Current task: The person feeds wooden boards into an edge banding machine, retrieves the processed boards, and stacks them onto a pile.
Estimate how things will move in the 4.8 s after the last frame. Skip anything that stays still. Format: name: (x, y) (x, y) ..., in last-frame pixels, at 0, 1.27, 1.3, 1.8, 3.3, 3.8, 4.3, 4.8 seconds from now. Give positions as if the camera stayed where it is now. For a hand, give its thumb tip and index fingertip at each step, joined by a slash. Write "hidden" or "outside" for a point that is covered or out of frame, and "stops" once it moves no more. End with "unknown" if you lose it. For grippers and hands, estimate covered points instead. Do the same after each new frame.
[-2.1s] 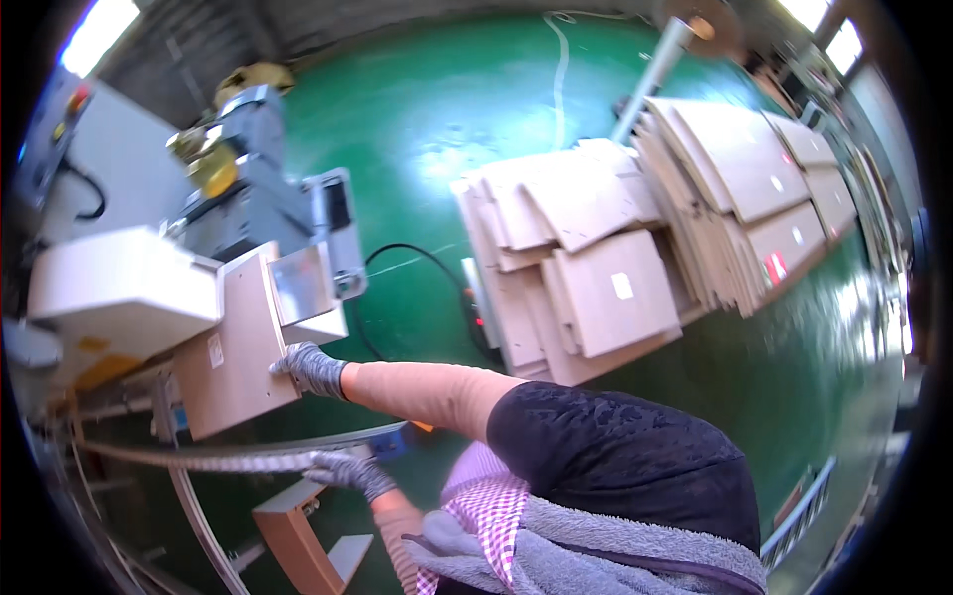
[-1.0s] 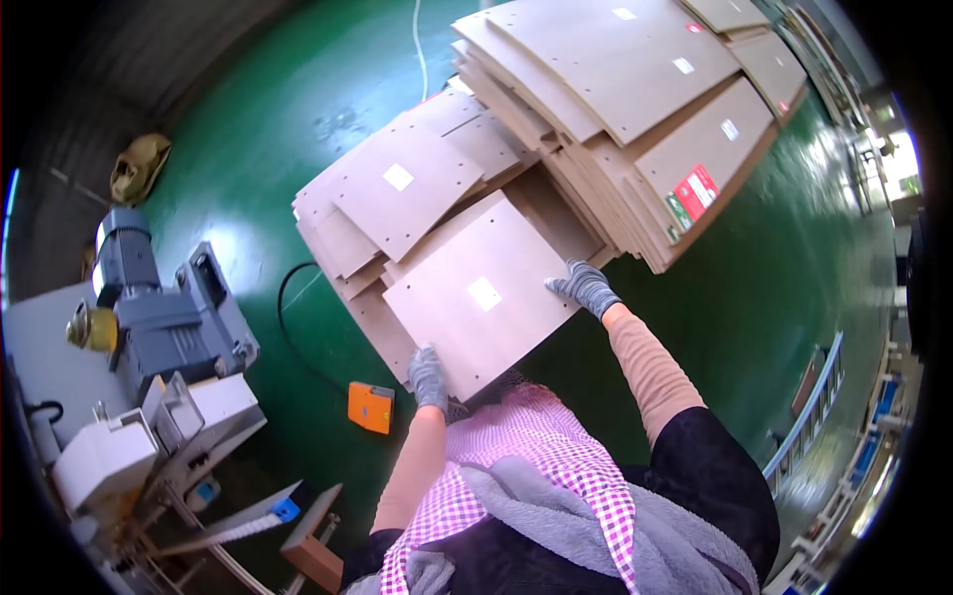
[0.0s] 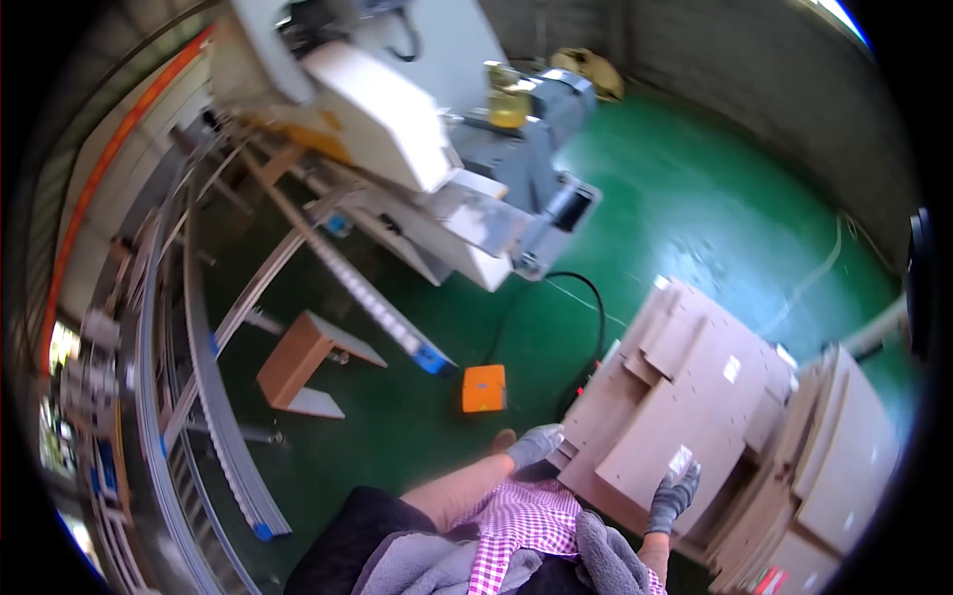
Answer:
wooden board with white label: hidden (259, 192) (259, 192) (259, 192) (719, 360) (731, 365) (727, 361) (719, 348)
left hand: (558, 438)/(563, 433) (384, 289)/(359, 277) (383, 289)/(359, 277) (383, 290)/(362, 280) (382, 301)/(366, 292) (374, 301)/(356, 293) stops
right hand: (671, 477)/(697, 463) (389, 245)/(393, 254) (386, 243)/(390, 253) (369, 233)/(369, 244) (683, 403)/(682, 400) (680, 405)/(692, 393) (685, 408)/(714, 398) (688, 395)/(714, 376)

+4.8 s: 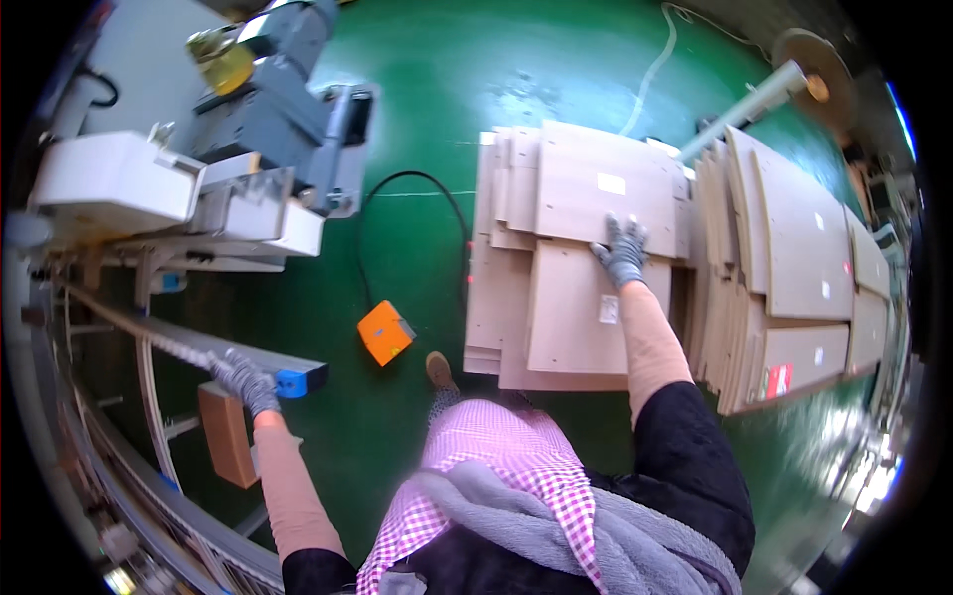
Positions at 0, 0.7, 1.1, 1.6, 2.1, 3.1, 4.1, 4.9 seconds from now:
grooved wooden board with white label: hidden (69, 344) (69, 344) (69, 344) (121, 294) (542, 377) (613, 323) (570, 371)
left hand: (228, 351)/(214, 349) (246, 344)/(218, 346) (249, 336)/(222, 335) (251, 337)/(227, 333) (242, 351)/(223, 349) (396, 321)/(398, 312) (551, 321)/(548, 318) (254, 373)/(226, 362)
right hand: (595, 249)/(614, 217) (355, 280)/(358, 277) (226, 276)/(239, 281) (227, 306)/(218, 299) (193, 266)/(196, 272) (605, 364)/(594, 347) (649, 343)/(666, 326) (415, 301)/(407, 287)

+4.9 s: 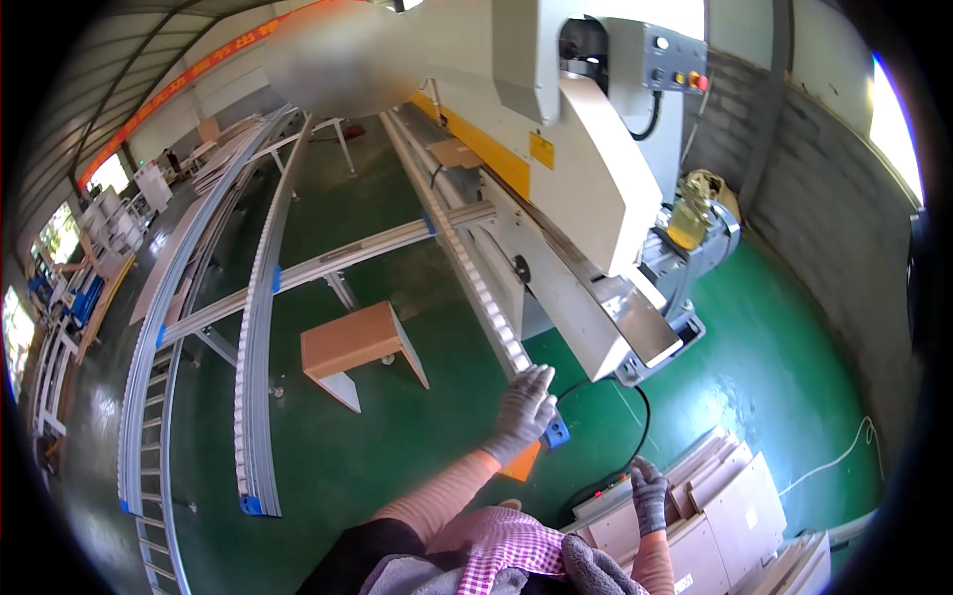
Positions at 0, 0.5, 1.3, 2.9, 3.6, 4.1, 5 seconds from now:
notched wooden board with white label: (454, 153) (454, 153) (454, 153) (736, 515) (760, 515) (751, 521) (751, 521)
left hand: (553, 398)/(552, 371) (557, 368)/(551, 340) (554, 370)/(551, 340) (606, 430)/(614, 400) (501, 527)/(498, 499) (480, 503)/(469, 480) (406, 555)/(406, 555)
right hand: (636, 472)/(638, 460) (583, 367)/(578, 366) (567, 307)/(556, 313) (696, 563)/(694, 558) (752, 564)/(758, 567) (650, 522)/(655, 510) (565, 345)/(560, 346)

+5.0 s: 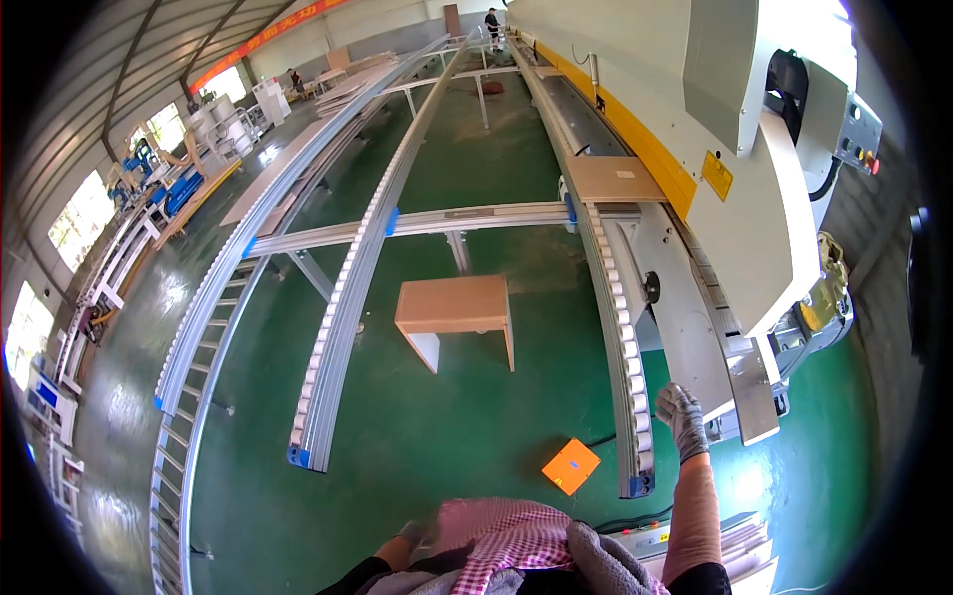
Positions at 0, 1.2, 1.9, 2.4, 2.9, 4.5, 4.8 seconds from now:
rectangular wooden board with white label: (615, 178) (655, 274) (743, 550) outside outside stops
left hand: (432, 535)/(431, 535) (428, 531)/(429, 529) (476, 498)/(477, 497) (472, 515)/(473, 513) (465, 520)/(466, 519) (630, 364)/(611, 355) (625, 362)/(609, 353)
right hand: (677, 389)/(669, 386) (660, 313)/(650, 307) (675, 583)/(676, 568) outside outside (682, 368)/(669, 370) (679, 335)/(663, 338)

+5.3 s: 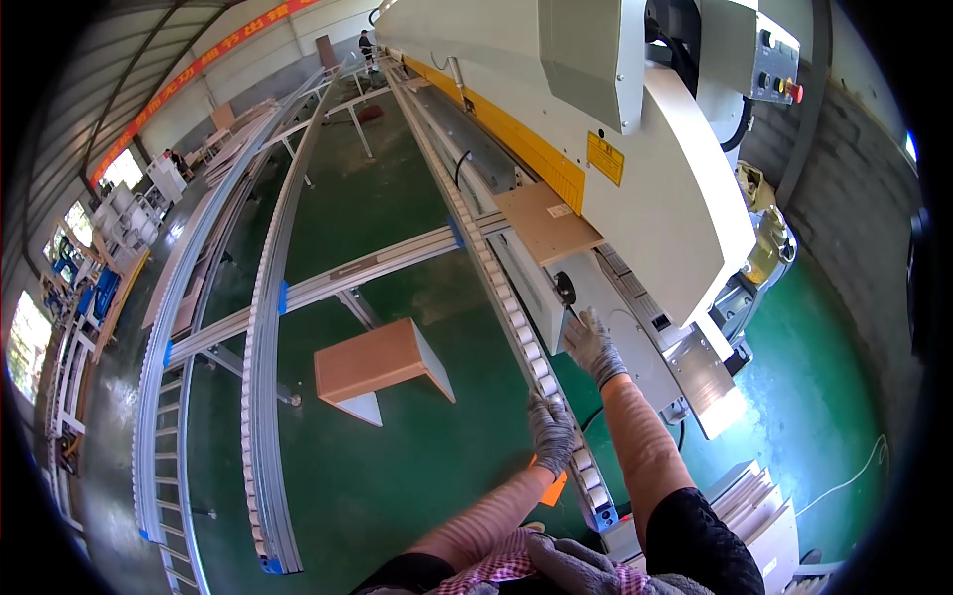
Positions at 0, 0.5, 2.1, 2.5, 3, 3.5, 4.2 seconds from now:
small wooden board with white label: (546, 222) (591, 270) (765, 581) (768, 566) stops
left hand: (554, 400)/(535, 391) (556, 401)/(538, 390) (576, 451)/(556, 444) (597, 461)/(563, 451) (605, 458)/(571, 450) (472, 554)/(478, 544) unknown
right hand: (592, 316)/(578, 316) (612, 302)/(598, 295) outside/(764, 593) outside/(763, 591) (719, 578)/(730, 564) (617, 532)/(633, 507) (612, 499)/(629, 490)

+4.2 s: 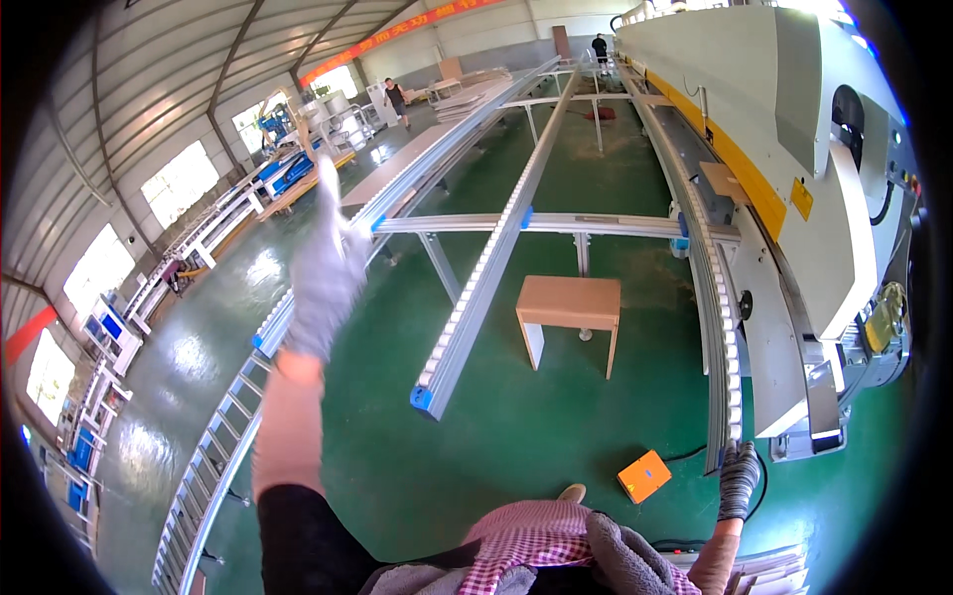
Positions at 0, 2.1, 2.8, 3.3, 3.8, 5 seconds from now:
small rectangular wooden board: (724, 181) (783, 332) outside outside hidden hidden
left hand: (360, 230)/(323, 171) (554, 402)/(556, 408) (562, 538)/(560, 543) (488, 559)/(495, 553) (444, 506)/(444, 498) (361, 114)/(370, 100)
right hand: (733, 442)/(743, 446) (780, 380)/(778, 381) outside unknown

